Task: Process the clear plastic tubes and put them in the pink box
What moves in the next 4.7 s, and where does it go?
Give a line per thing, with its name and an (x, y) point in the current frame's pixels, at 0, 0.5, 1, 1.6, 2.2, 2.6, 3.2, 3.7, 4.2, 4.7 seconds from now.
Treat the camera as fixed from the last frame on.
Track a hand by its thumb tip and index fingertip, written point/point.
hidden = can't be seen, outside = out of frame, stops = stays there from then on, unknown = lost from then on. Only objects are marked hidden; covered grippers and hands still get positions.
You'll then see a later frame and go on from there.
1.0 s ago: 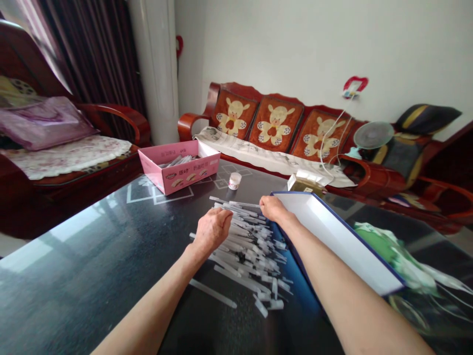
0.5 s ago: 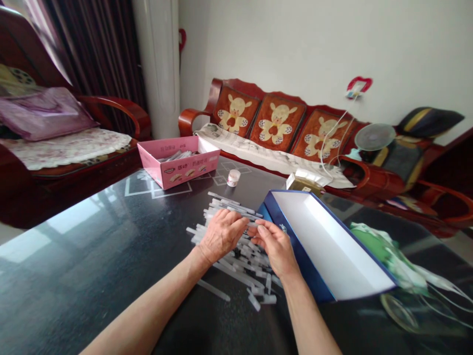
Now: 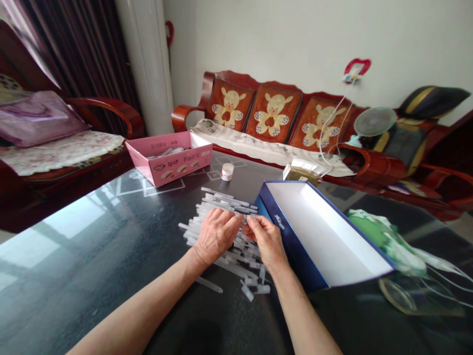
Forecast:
clear plastic tube: (225, 216) (225, 213) (224, 213) (223, 212) (224, 213) (223, 213) (224, 213) (221, 217) (221, 216) (210, 216)
left hand: (240, 223)/(243, 220) (239, 222)/(239, 219) (239, 222)/(239, 219) (239, 222)/(239, 219) (239, 222)/(239, 220) (239, 223)/(238, 220) (239, 222)/(238, 220) (237, 221)/(237, 218) (238, 222)/(239, 220) (237, 219)/(233, 219)
right hand: (249, 217)/(247, 222) (247, 221)/(245, 217) (246, 222)/(244, 216) (246, 220)/(244, 216) (247, 219)/(245, 222) (248, 217)/(244, 224) (246, 220)/(244, 221) (249, 225)/(244, 221) (247, 222)/(244, 221) (253, 219)/(252, 210)

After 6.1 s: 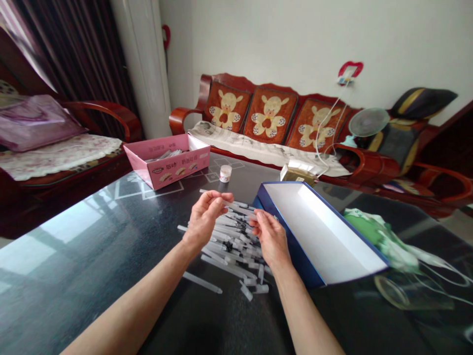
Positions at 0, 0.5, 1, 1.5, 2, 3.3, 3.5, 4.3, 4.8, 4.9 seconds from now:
clear plastic tube: (231, 203) (221, 235) (213, 245) (235, 217) (237, 214) (220, 196) (218, 195) hidden hidden hidden
clear plastic tube: hidden hidden hidden hidden hidden hidden hidden (222, 203) (224, 217) (226, 218)
left hand: (223, 198)/(221, 198) (244, 226)/(241, 231) (245, 227)/(243, 229) (242, 221)/(242, 226) (237, 219)/(237, 213) (200, 199)/(203, 198) (201, 199)/(204, 197) (227, 215)/(231, 205) (238, 225)/(239, 222) (238, 226)/(239, 222)
right hand: (260, 212)/(255, 210) (249, 217)/(250, 212) (253, 214)/(249, 214) (269, 208)/(266, 204) (257, 212)/(256, 210) (240, 195)/(235, 195) (234, 197)/(230, 199) (241, 206)/(240, 208) (247, 219)/(247, 224) (248, 219)/(248, 224)

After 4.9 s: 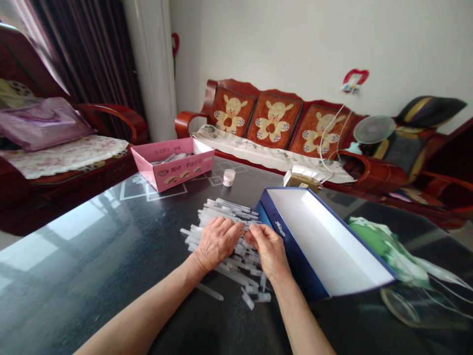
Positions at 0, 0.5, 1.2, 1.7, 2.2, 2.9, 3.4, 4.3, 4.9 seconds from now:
clear plastic tube: (229, 223) (229, 222) (228, 222) (227, 221) (227, 222) (227, 222) (227, 222) (213, 217) (214, 204)
left hand: (241, 232)/(242, 227) (242, 233)/(241, 228) (241, 231)/(239, 228) (241, 231)/(239, 228) (241, 232)/(239, 231) (241, 233)/(239, 230) (241, 233)/(240, 230) (237, 226)/(233, 224) (228, 203)/(233, 197)
right hand: (252, 225)/(251, 230) (252, 227)/(249, 231) (249, 231)/(246, 225) (251, 228)/(248, 226) (253, 224)/(249, 233) (255, 229)/(252, 229) (252, 236)/(250, 232) (249, 233)/(249, 223) (256, 233)/(253, 227)

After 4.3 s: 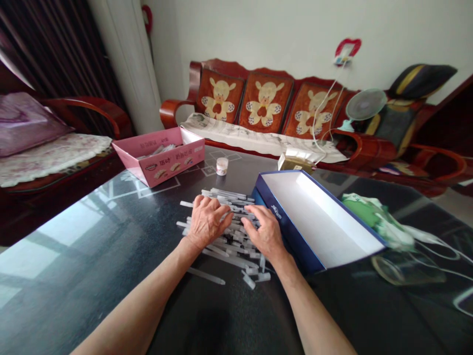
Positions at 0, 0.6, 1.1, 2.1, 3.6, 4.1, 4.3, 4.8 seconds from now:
clear plastic tube: (208, 207) (207, 194) (225, 199) (218, 240) (219, 231) (240, 211) (239, 209) (231, 195)
left hand: (233, 214)/(229, 212) (221, 191)/(227, 185) (227, 190)/(221, 189) (249, 220)/(250, 218) (248, 214)/(250, 196) (206, 186)/(208, 181) (202, 187)/(205, 183) (194, 187)/(196, 181)
right hand: (246, 219)/(245, 209) (253, 218)/(250, 213) (261, 205)/(254, 203) (261, 204)/(257, 200) (250, 207)/(244, 204) (263, 218)/(260, 219) (260, 220)/(258, 215) (253, 201)/(247, 203)

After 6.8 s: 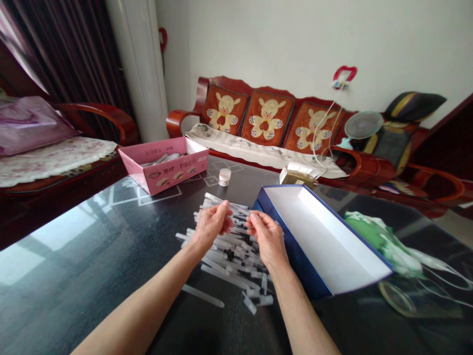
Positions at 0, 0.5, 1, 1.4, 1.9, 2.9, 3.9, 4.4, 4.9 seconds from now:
clear plastic tube: (229, 205) (227, 213) (227, 214) (226, 215) (226, 215) (225, 214) (227, 212) (224, 209) (216, 213)
left hand: (230, 202)/(230, 212) (241, 221)/(238, 217) (242, 223)/(238, 220) (242, 222)/(238, 220) (241, 223)/(237, 221) (241, 223)/(236, 221) (235, 219)/(237, 215) (236, 215)/(241, 211) (234, 216)/(235, 209)
right hand: (250, 214)/(248, 213) (247, 214)/(246, 221) (247, 220)/(246, 218) (247, 217)/(244, 223) (248, 217)/(244, 222) (246, 218)/(243, 219) (252, 223)/(249, 220) (252, 216)/(249, 210) (258, 213)/(255, 215)

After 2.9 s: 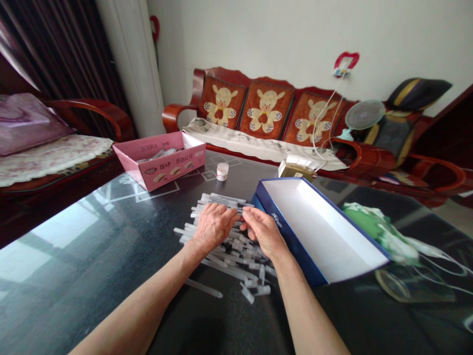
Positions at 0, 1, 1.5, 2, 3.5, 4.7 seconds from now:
clear plastic tube: (222, 208) (224, 206) (221, 203) (213, 206) (225, 230) (211, 244)
left hand: (238, 216)/(234, 215) (232, 213)/(234, 209) (233, 208)/(238, 204) (231, 209)/(232, 202) (244, 216)/(246, 226) (246, 219)/(249, 221)
right hand: (243, 211)/(241, 212) (250, 216)/(247, 213) (249, 209)/(246, 203) (255, 206)/(252, 208) (253, 206)/(250, 198) (249, 205)/(247, 208)

